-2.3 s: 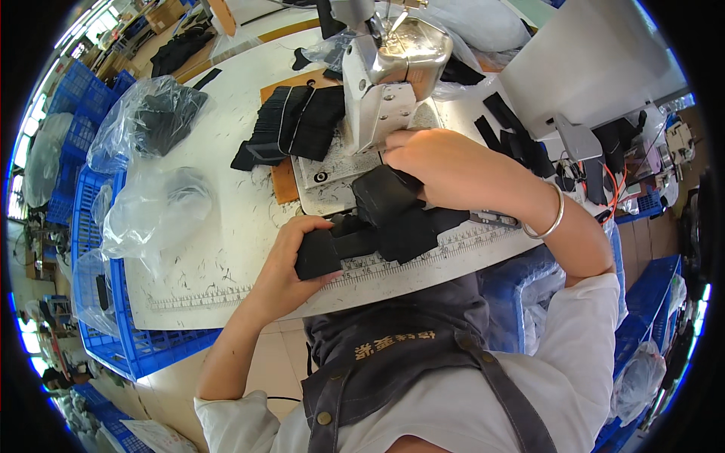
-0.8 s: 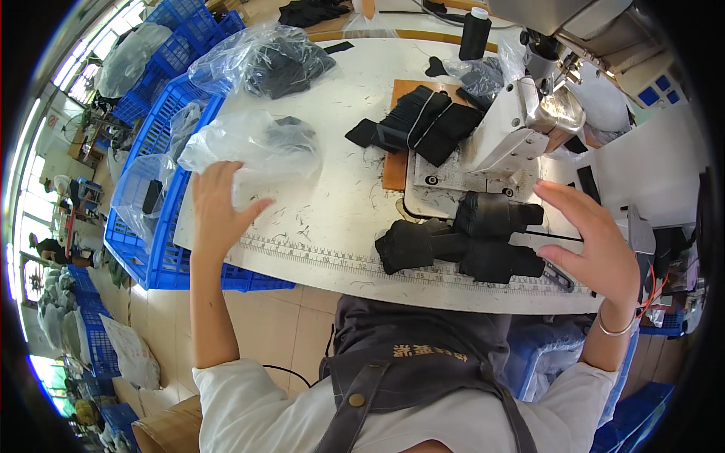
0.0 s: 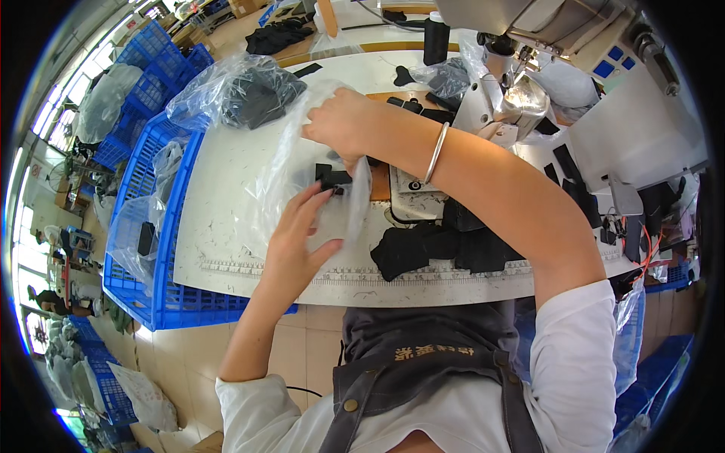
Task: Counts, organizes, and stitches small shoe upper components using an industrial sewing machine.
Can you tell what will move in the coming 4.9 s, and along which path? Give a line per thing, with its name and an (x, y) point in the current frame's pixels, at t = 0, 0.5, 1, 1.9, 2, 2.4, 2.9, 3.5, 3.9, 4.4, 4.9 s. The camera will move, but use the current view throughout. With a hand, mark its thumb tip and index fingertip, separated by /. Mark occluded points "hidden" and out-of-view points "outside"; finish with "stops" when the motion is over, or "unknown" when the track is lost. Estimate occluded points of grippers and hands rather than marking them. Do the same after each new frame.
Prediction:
clear plastic bag: (308, 176) (321, 183) (324, 182) (307, 168) (306, 168) (308, 175) (311, 175) stops
banded bundle of black pieces: (421, 110) (421, 110) (408, 116) (405, 116) (396, 89) (359, 88) (412, 110) (422, 107) stops
black shoe upper piece: (478, 208) (478, 208) (478, 208) (478, 208) (478, 208) (478, 208) (478, 208) (503, 200) (491, 201) (498, 200) (532, 204)
black webbing strip: hidden hidden hidden hidden hidden hidden hidden (571, 192) (534, 180) (558, 169) (540, 225)
black piece with stitched strap: (332, 178) (344, 170) (358, 170) hidden hidden hidden (334, 165) stops
left hand: (332, 233)/(325, 195) (346, 213)/(317, 165) (373, 183)/(365, 121) (356, 167)/(339, 130) (354, 169)/(336, 136) (362, 170)/(347, 150) (359, 207)/(360, 186) (470, 224)/(469, 211) (486, 228)/(486, 194) (492, 226)/(496, 184) (526, 256)/(518, 208)
right hand: (352, 164)/(313, 136) (377, 160)/(341, 134) (403, 156)/(383, 101) (386, 151)/(381, 76) (388, 129)/(372, 50) (368, 126)/(362, 44) (415, 137)/(401, 85) (568, 212)/(570, 203) (535, 184)/(536, 169) (561, 178)/(557, 167) (563, 237)/(560, 237)

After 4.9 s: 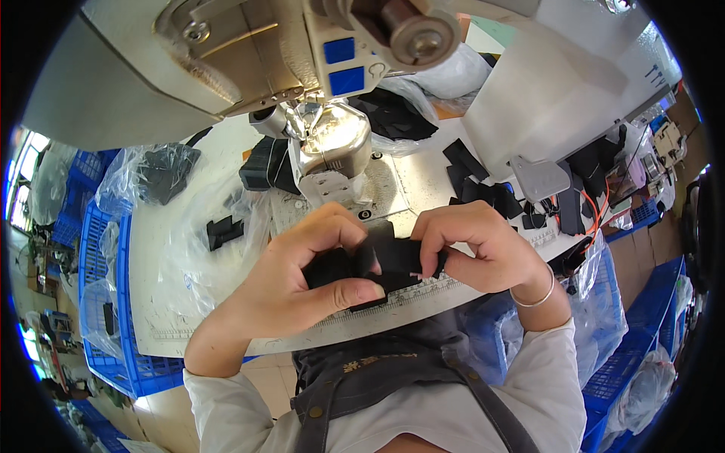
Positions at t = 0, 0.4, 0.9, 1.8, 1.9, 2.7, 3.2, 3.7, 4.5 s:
black shoe upper piece: (346, 263) (343, 254) (346, 268) (327, 241) (335, 237) (303, 187) (296, 164) stops
black webbing strip: (408, 256) (391, 229) (375, 235) (382, 237) (390, 236) (345, 187) (341, 154) stops
left hand: (378, 302)/(365, 252) (356, 263)/(345, 241) (353, 268)/(340, 267) (349, 253)/(342, 238) (347, 256)/(350, 240) (314, 187)/(312, 193) (304, 150)/(302, 166) (300, 157)/(305, 160) (300, 154)/(304, 156)
right hand: (446, 259)/(432, 264) (415, 239)/(405, 219) (392, 258)/(383, 256) (402, 238)/(398, 236) (413, 235)/(408, 233) (366, 178)/(378, 193) (366, 142)/(383, 162) stops

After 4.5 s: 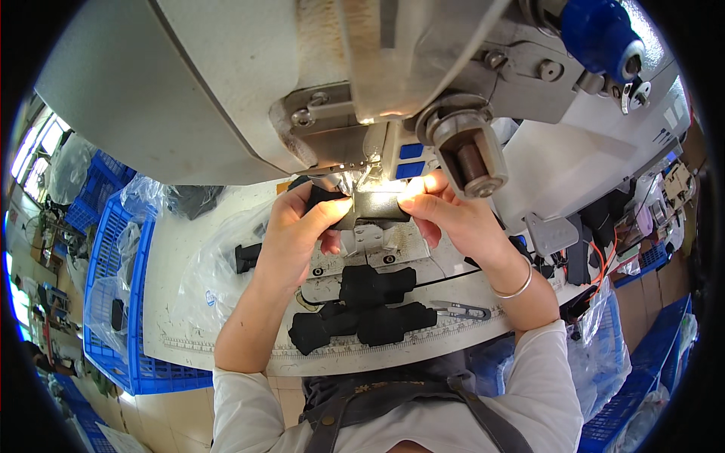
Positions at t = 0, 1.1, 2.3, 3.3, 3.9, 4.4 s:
black shoe upper piece: (332, 207) (326, 196) (342, 206) (338, 202) (334, 194) (296, 208)
black webbing strip: (381, 205) (366, 215) (357, 208) (354, 202) hidden hidden
left hand: (342, 200)/(344, 201) (340, 198)/(340, 200) (341, 201)/(337, 221) (331, 178)/(322, 205) (323, 182)/(328, 202) (331, 198)/(343, 214)
right hand: (403, 199)/(413, 218) (384, 225)/(383, 245) (385, 239)/(373, 226) (392, 222)/(374, 201) (395, 225)/(374, 203) (388, 227)/(378, 207)

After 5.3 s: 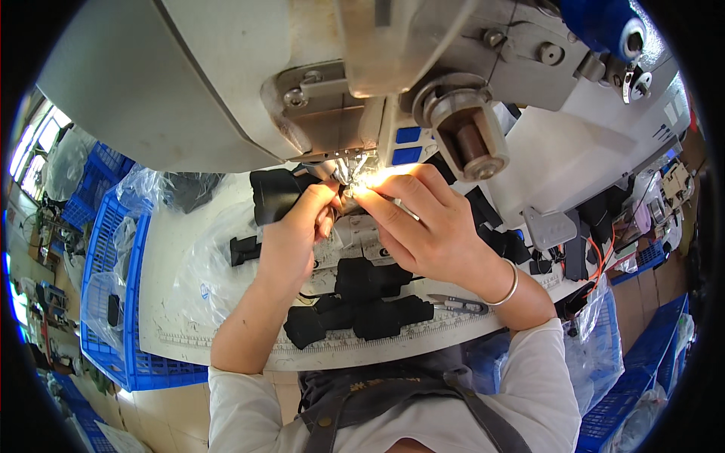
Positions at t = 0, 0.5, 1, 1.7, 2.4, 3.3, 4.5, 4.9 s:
black shoe upper piece: (285, 193) (360, 244) (356, 237) (340, 208) (327, 199) (328, 183) (305, 284) (329, 294)
black webbing strip: hidden (350, 203) (350, 201) hidden hidden hidden (322, 329) (347, 343)
metal thread snips: (459, 305) (459, 305) (459, 305) (459, 305) (459, 305) (459, 305) (482, 264) (400, 301)
left hand: (324, 182)/(334, 199) (334, 222)/(332, 236) (340, 213)/(337, 244) (325, 177)/(339, 180) (323, 171)/(331, 174) (324, 176)/(331, 187) (303, 287)/(297, 295) (329, 304)/(317, 305)
right hand: (390, 219)/(368, 194) (388, 230)/(372, 212) (386, 238)/(379, 232) (385, 217)/(372, 199) (378, 218)/(369, 198) (409, 188)/(394, 159) (494, 271)/(486, 255) (388, 320)/(397, 288)

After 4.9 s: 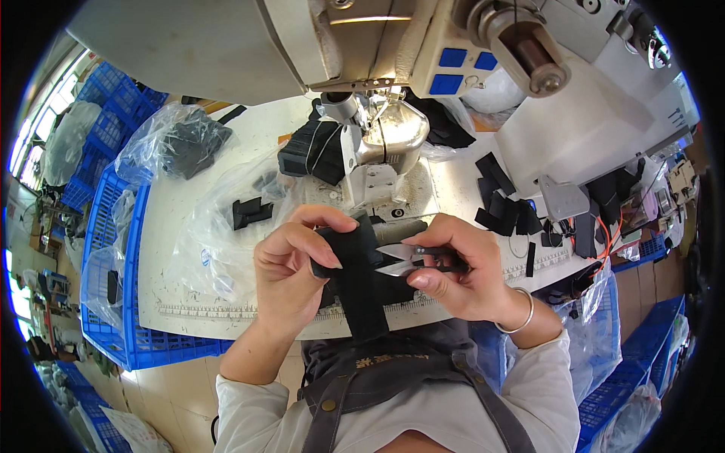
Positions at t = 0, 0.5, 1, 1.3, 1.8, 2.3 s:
black shoe upper piece: (343, 247) (246, 222) stops
black webbing strip: (362, 304) (248, 208) stops
metal thread snips: (417, 259) (538, 198) (473, 222) (501, 181) (484, 263) (478, 222)
black shoe upper piece: (391, 232) (391, 232) (397, 233) (403, 227) (415, 254) (409, 254)
black webbing strip: hidden (492, 196) (473, 198) (475, 199) (436, 214) (419, 248)
left hand: (339, 263)/(326, 265) (235, 219)/(232, 212) (387, 244)/(383, 222) (390, 245)/(385, 225) (402, 236)/(397, 237) (411, 274)/(397, 264)
right hand: (402, 283)/(411, 248) (506, 200)/(507, 220) (474, 230)/(473, 216) (467, 196)/(471, 178) (451, 244)/(457, 231) (432, 241)/(433, 234)

